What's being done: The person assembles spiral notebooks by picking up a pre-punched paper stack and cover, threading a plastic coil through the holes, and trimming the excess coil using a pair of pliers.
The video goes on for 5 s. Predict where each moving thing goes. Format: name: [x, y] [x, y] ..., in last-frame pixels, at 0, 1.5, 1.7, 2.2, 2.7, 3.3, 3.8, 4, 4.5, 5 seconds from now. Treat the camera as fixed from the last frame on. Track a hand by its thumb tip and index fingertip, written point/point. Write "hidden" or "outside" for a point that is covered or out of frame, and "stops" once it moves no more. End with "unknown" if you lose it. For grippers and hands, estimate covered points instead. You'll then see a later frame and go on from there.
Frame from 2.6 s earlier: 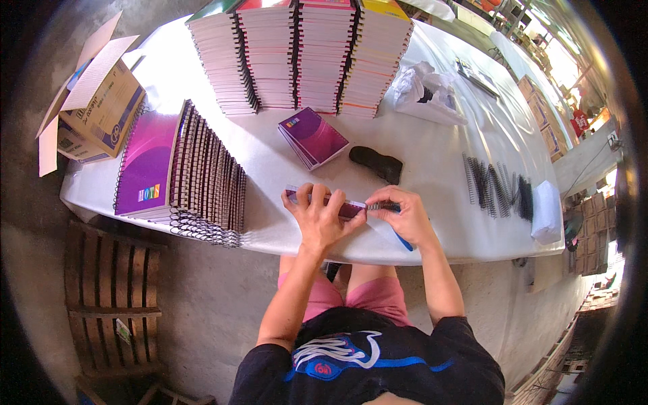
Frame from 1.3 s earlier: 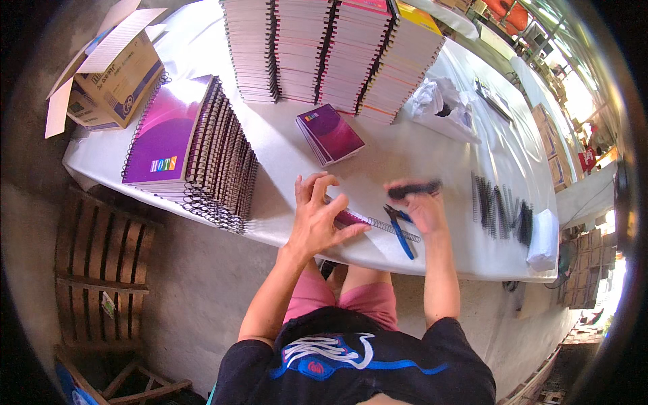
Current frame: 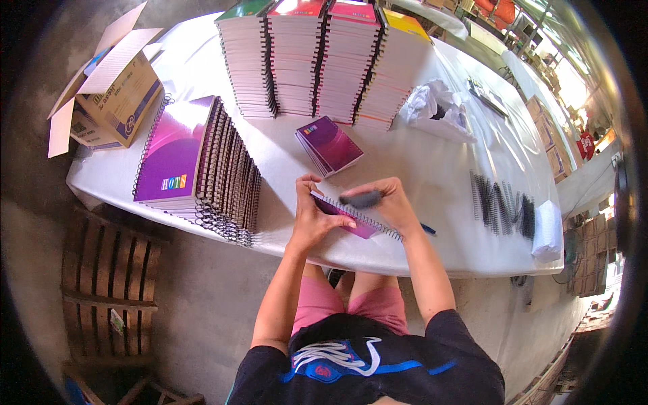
purple notebook: [343, 218] [341, 189] [343, 189] [338, 193] [292, 203] [157, 166] [168, 146] stops
purple notebook: [330, 144] [330, 144] [330, 144] [330, 144] [330, 144] [330, 144] [330, 144] [330, 144] [356, 136] [341, 213]
black spiral coil: [359, 216] [350, 183] [351, 184] [339, 179] [261, 175] [219, 153] [196, 141] [197, 146] [204, 143] [204, 143]
blue-handled pliers: [423, 227] [366, 229] [364, 231] [388, 227] hidden hidden [424, 232] stops
black rubber pad: [361, 198] [413, 189] stops
left hand: [356, 228]/[317, 189] [334, 212]/[329, 198] [334, 214]/[330, 202] [310, 199]/[295, 184] [227, 272]/[190, 245] [128, 204]/[135, 158] [150, 193]/[150, 157] [150, 198]/[142, 163] [289, 379]/[238, 365] [379, 228]/[355, 209]
right hand: [355, 207]/[343, 195] [360, 250]/[362, 222] [359, 251]/[361, 223] [386, 241]/[390, 221] [358, 163]/[373, 101] [129, 172]/[101, 163] [191, 76]/[200, 96] [196, 74]/[202, 96] [351, 148]/[367, 135] [441, 192]/[446, 178]

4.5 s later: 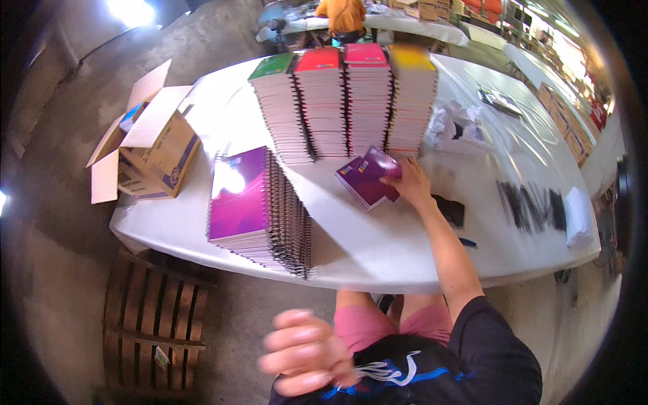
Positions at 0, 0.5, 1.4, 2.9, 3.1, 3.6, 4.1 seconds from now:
purple notebook: [385, 170] [377, 244] [375, 247] [386, 250] stops
black spiral coil: hidden hidden [427, 241] [424, 248] [420, 249] [412, 250] [401, 247]
black rubber pad: [450, 211] [450, 211] [450, 211] [444, 240] [441, 234] [399, 237] [380, 224]
left hand: [352, 379]/[311, 364] [418, 250]/[394, 236] [409, 251]/[393, 239] [409, 256]/[382, 247] [406, 256]/[382, 246] [400, 252]/[364, 231] [400, 258]/[360, 228]
right hand: [382, 181]/[394, 167] [468, 206]/[471, 192] [421, 248]/[416, 238] [427, 241]/[419, 238] [425, 233]/[411, 229] [405, 236]/[392, 228] [391, 232]/[378, 225]

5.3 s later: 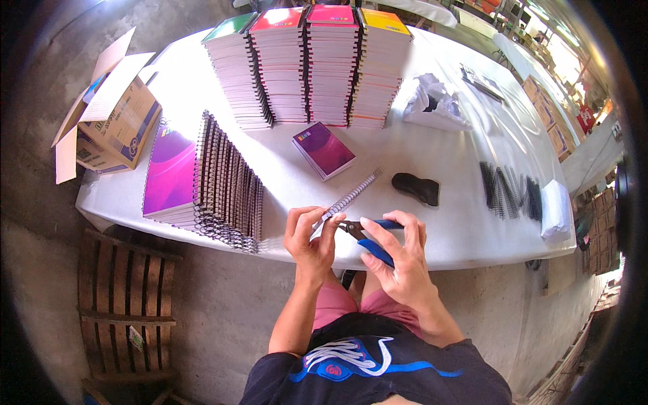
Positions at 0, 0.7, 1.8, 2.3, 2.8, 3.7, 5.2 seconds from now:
purple notebook: [342, 204] [335, 196] [300, 230] [179, 161] [171, 165] stops
purple notebook: [324, 149] [324, 149] [324, 149] [323, 148] [321, 148] [356, 216] [345, 217]
black spiral coil: [347, 198] [348, 193] [290, 209] [151, 168] [144, 170] stops
black spiral coil: hidden hidden hidden hidden hidden [485, 173] [396, 220]
blue-handled pliers: [369, 235] [373, 249] [436, 219] stops
left hand: [341, 213]/[327, 211] [348, 225]/[334, 224] [250, 296]/[234, 269] [154, 199]/[146, 187] [185, 320]/[143, 302] [386, 221]/[364, 212] [377, 224]/[358, 211]
right hand: [364, 257]/[367, 222] [372, 264]/[369, 235] [360, 187]/[363, 140] [204, 114]/[200, 109] [334, 149]/[349, 133] [480, 179]/[489, 170] [391, 230]/[388, 220]

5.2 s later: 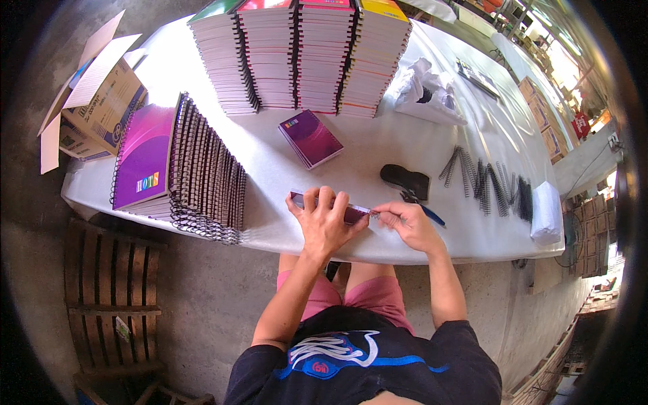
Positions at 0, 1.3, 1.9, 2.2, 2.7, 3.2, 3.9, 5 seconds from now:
purple notebook: [330, 208] [338, 214] [335, 215] [332, 212] [342, 212] [345, 216] [327, 183] [322, 186]
black spiral coil: [383, 213] [385, 230] [385, 229] [372, 227] [360, 213] [355, 215] [331, 176] [324, 179]
blue-handled pliers: [422, 208] [422, 208] [422, 208] [422, 208] [422, 208] [422, 208] [399, 222] [380, 222]
black rubber pad: [405, 180] [407, 171] [383, 229] [358, 201] [355, 186] [331, 194] [385, 162] [385, 162]
left hand: [363, 216]/[344, 203] [361, 226]/[332, 211] [362, 228]/[334, 208] [355, 225]/[326, 203] [353, 221]/[310, 185] [351, 222]/[312, 186] [310, 199]/[303, 190] [303, 209]/[274, 195]
right hand: [378, 223]/[375, 213] [412, 184]/[407, 166] [382, 207]/[368, 198] [377, 207]/[360, 199] [359, 200]/[346, 185] [348, 192]/[333, 181] [398, 239]/[404, 212] [374, 236]/[378, 212]

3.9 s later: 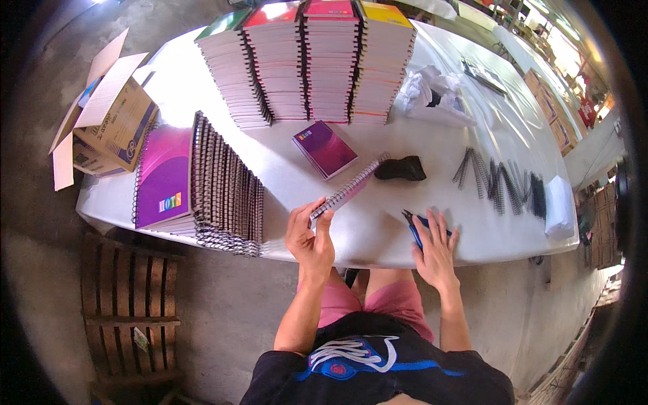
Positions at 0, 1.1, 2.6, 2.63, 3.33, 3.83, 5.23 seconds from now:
purple notebook: [345, 192] [341, 197] [160, 170] stops
purple notebook: [325, 149] [325, 149] [325, 149] [325, 149] [325, 149] [349, 141] [351, 214]
black spiral coil: [349, 186] [343, 190] [188, 163] stops
blue-handled pliers: [417, 228] [398, 229] [417, 233] stops
left hand: [330, 209]/[322, 200] [323, 219]/[295, 208] [144, 231]/[144, 183] [147, 227]/[144, 181] [130, 263]/[119, 202] [382, 284]/[375, 256] [384, 218]/[359, 208]
right hand: [416, 244]/[421, 217] [393, 242]/[396, 219] [158, 75]/[157, 58] [179, 55]/[184, 45] [211, 95]/[223, 77] [360, 153]/[371, 143] [403, 211]/[398, 202]

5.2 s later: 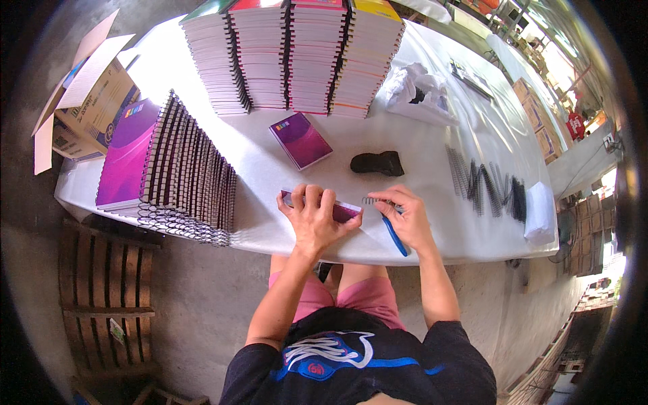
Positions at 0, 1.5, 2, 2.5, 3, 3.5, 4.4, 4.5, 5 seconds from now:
purple notebook: [322, 207] [325, 212] [324, 211] [324, 210] [333, 210] [327, 187] [308, 193] [305, 181] [64, 190]
black spiral coil: [382, 202] [365, 217] [356, 217] [346, 211] [342, 204] [331, 183] [310, 173] [305, 165] [75, 148]
blue-handled pliers: [394, 231] [394, 231] [394, 231] [394, 231] [394, 231] [378, 218] [369, 218] [386, 215] [390, 221]
black rubber pad: [377, 163] [363, 197] [364, 195] [339, 205] [375, 158] [389, 176] stops
left hand: [357, 212]/[332, 201] [353, 222]/[324, 202] [348, 223]/[315, 201] [344, 219]/[297, 182] [320, 192]/[301, 190] [319, 204]/[307, 191] [283, 198]/[255, 184] [272, 204]/[248, 187] [85, 224]/[65, 237]
right hand: [376, 206]/[372, 197] [373, 201]/[360, 195] [355, 203]/[344, 192] [336, 202]/[324, 191] [391, 173]/[390, 153] [371, 233]/[377, 211] [365, 229]/[372, 205] [382, 224]/[393, 207] [159, 105]/[172, 33]

